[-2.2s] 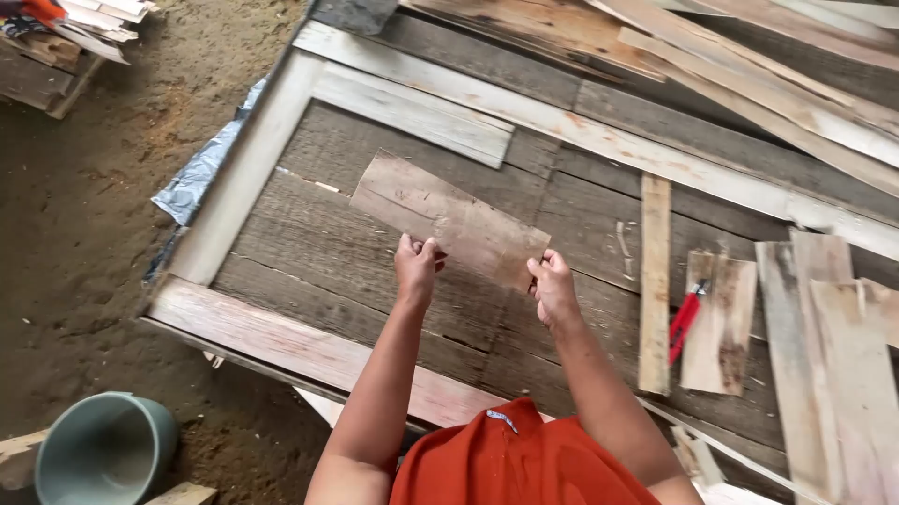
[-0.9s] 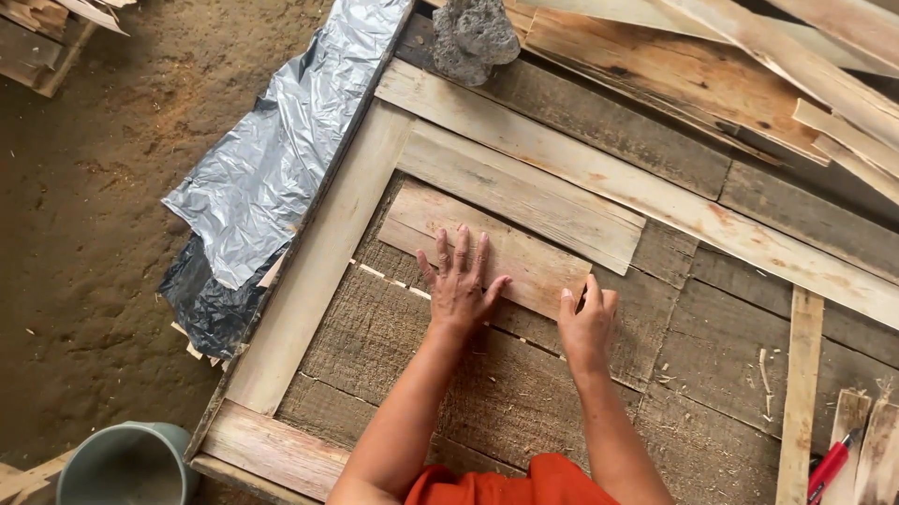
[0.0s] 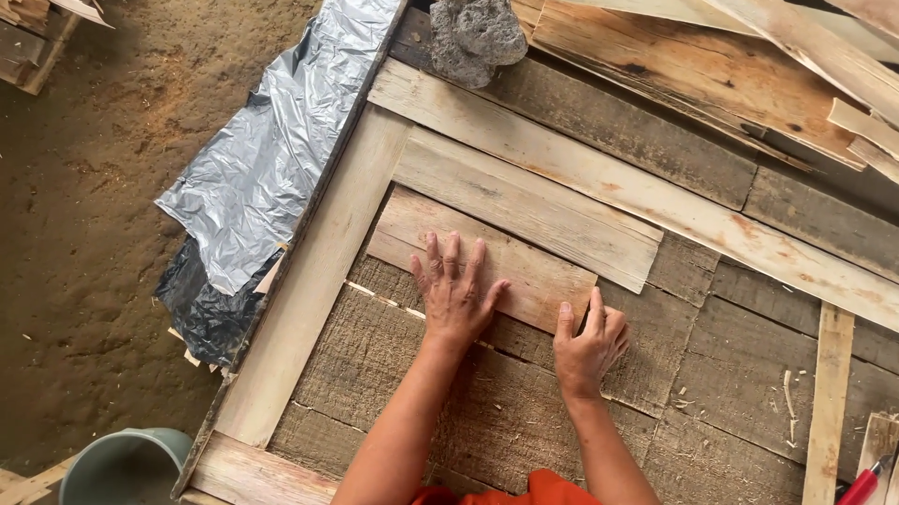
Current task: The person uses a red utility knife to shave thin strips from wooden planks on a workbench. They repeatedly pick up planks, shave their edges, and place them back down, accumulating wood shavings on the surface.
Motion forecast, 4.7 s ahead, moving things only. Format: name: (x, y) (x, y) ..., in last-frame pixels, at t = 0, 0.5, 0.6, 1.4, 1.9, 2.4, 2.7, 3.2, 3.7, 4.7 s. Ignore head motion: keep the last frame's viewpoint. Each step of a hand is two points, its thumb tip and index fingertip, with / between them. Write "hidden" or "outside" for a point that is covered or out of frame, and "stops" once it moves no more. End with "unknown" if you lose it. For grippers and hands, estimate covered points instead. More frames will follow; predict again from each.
left hand: (507, 283)/(481, 243) (508, 256)/(499, 213) stops
right hand: (566, 307)/(593, 291) (564, 308)/(592, 291) (565, 307)/(592, 289) (562, 304)/(591, 287) (561, 304)/(589, 287) (561, 303)/(588, 287) (561, 302)/(587, 287) (559, 301)/(589, 282) (565, 301)/(592, 285) (603, 270)/(630, 248)

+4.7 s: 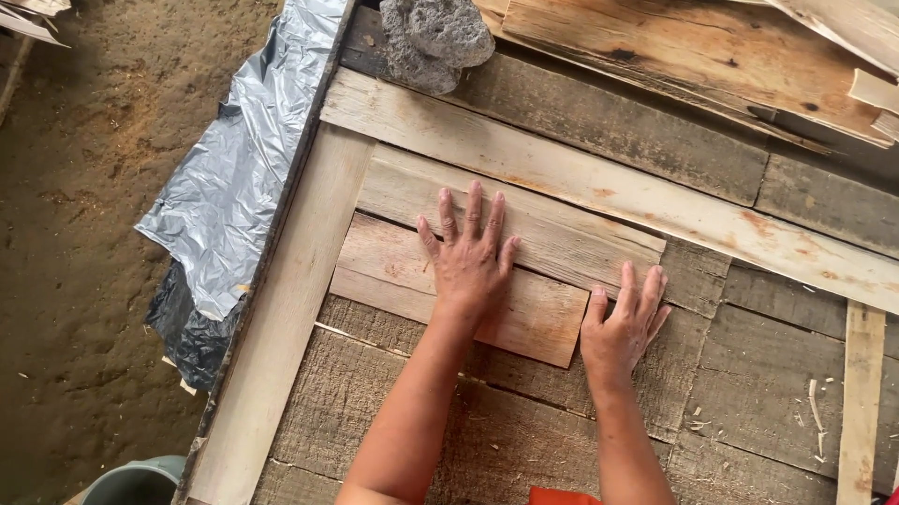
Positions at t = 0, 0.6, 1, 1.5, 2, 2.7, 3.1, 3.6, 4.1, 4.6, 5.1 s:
left hand: (516, 239)/(499, 197) (518, 242)/(501, 198) (516, 241)/(501, 198) (513, 237)/(498, 195) (498, 231)/(464, 184) (498, 232)/(466, 187) (499, 232)/(466, 187) (500, 231)/(467, 186) (501, 230)/(468, 185) (499, 228)/(467, 186) (446, 258)/(404, 223)
right hand: (599, 289)/(628, 263) (600, 289)/(628, 262) (601, 290)/(632, 262) (601, 289)/(634, 264) (601, 289)/(633, 265) (601, 291)/(634, 265) (599, 289)/(634, 264) (601, 288)/(636, 262) (601, 287)/(637, 261) (602, 288)/(638, 262) (595, 312)/(610, 295)

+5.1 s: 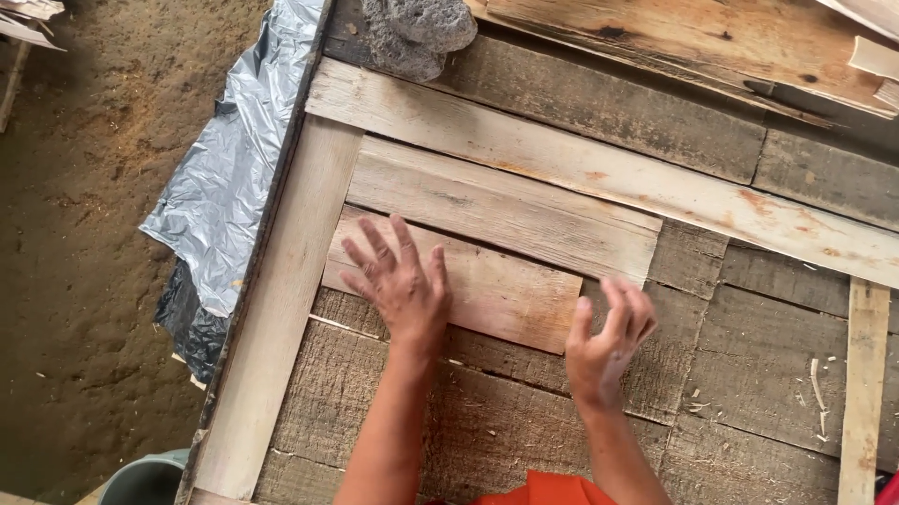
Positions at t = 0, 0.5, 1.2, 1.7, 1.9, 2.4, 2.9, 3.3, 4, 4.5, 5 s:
dark-stained veneer offcut: outside outside outside outside outside outside outside outside outside outside (889, 443)
left hand: (437, 247)/(393, 213) (441, 275)/(397, 243) (442, 275)/(397, 246) (442, 275)/(397, 245) (443, 275)/(396, 246) (443, 276)/(395, 246) (444, 275)/(395, 246) (441, 275)/(392, 246) (527, 437)/(502, 388) outside outside
right hand: (588, 297)/(603, 279) (535, 324)/(561, 301) (534, 320)/(561, 299) (534, 318)/(561, 297) (535, 318)/(562, 297) (535, 318)/(562, 297) (536, 318)/(563, 298) (539, 319)/(566, 299) (584, 383)/(608, 359) outside outside

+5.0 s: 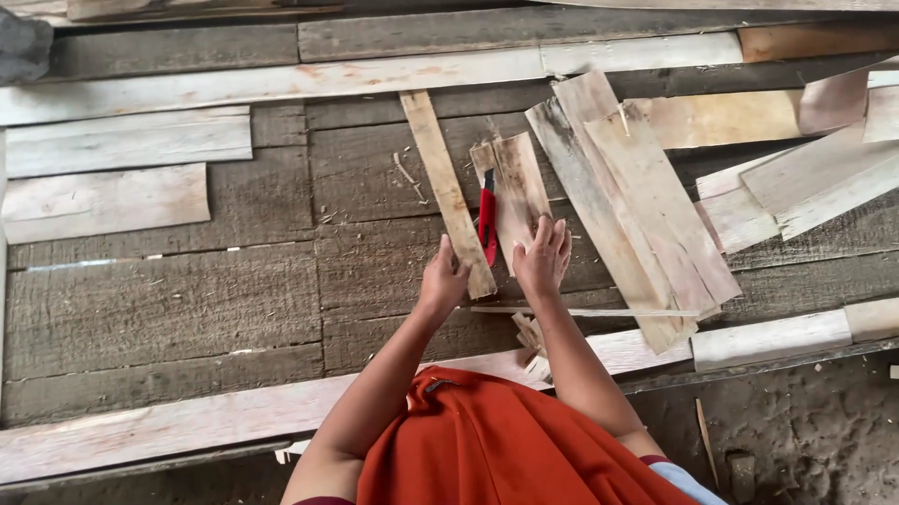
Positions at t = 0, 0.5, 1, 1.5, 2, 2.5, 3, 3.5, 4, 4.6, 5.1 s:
dark-stained veneer offcut: (514, 201) (559, 186) (503, 258) (465, 267) (451, 279) (494, 258) (584, 259) (738, 294) (774, 305) stops
bunch of wood scraps and slivers: (535, 341) (535, 341) (535, 341) (543, 356) (545, 341) (534, 255) (589, 233) (758, 273) (791, 305) stops
long cracked veneer plank: (662, 210) (662, 210) (662, 210) (662, 210) (662, 210) (662, 210) (662, 210) (662, 210) (656, 204) (644, 174) (578, 172)
left hand: (470, 266)/(447, 238) (454, 255)/(448, 248) (477, 257)/(476, 250) (445, 269)/(442, 257) (434, 284)/(431, 273) (476, 261)/(475, 257) (595, 239)/(593, 233) (753, 294)/(731, 270) (669, 268)/(658, 253) (662, 227)/(621, 213) (562, 213)/(553, 198)
right hand: (518, 249)/(542, 220) (552, 226)/(574, 213) (542, 273)/(547, 269) (543, 381)/(524, 337) (557, 357)/(547, 332) (532, 261)/(546, 209) (607, 241)/(640, 202) (784, 275)/(795, 280) (712, 267)/(731, 252) (713, 242)/(718, 236) (624, 260)/(624, 248)

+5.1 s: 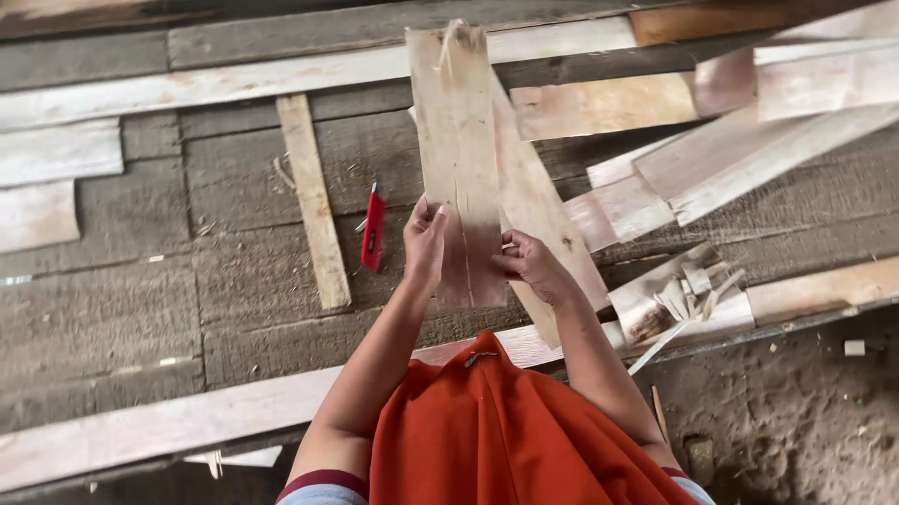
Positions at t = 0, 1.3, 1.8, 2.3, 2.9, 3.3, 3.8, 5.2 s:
long cracked veneer plank: (459, 168) (231, 236) (234, 222) (234, 221) (223, 213) stops
narrow wooden straightedge slat: (313, 201) (333, 190) (342, 198) (337, 193) (316, 205) stops
red utility knife: (372, 229) (372, 229) (374, 219) (338, 224) (331, 233) (333, 234) (337, 236) (341, 183)
left hand: (443, 211)/(435, 196) (176, 228)/(183, 251) (259, 220)/(229, 180) (277, 230)/(255, 181) (252, 227)/(256, 169) (293, 200)/(279, 164) (313, 208)/(300, 171) (310, 206)/(298, 159)
right hand: (486, 258)/(491, 246) (334, 287)/(362, 250) (356, 226)/(383, 207) (315, 234)/(344, 197) (318, 246)/(326, 206) (320, 248)/(329, 205) (315, 250)/(336, 208) (318, 183)/(329, 178)

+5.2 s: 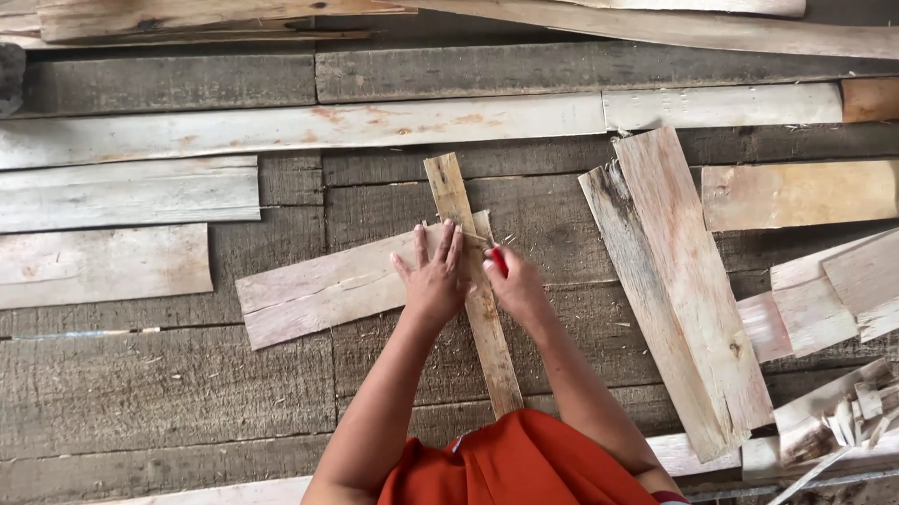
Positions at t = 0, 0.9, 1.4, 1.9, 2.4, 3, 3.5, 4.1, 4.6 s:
red utility knife: (497, 261) (493, 236) (480, 235) (489, 268) (507, 292) (500, 281) (505, 306) (522, 360) (492, 260)
right hand: (482, 267)/(487, 255) (483, 248)/(493, 246) (474, 246)/(485, 235) (484, 282)/(492, 274) (492, 297)/(504, 299) (472, 243)/(482, 237) (482, 271)/(490, 256) (499, 321)/(506, 314) (473, 243)/(481, 233)

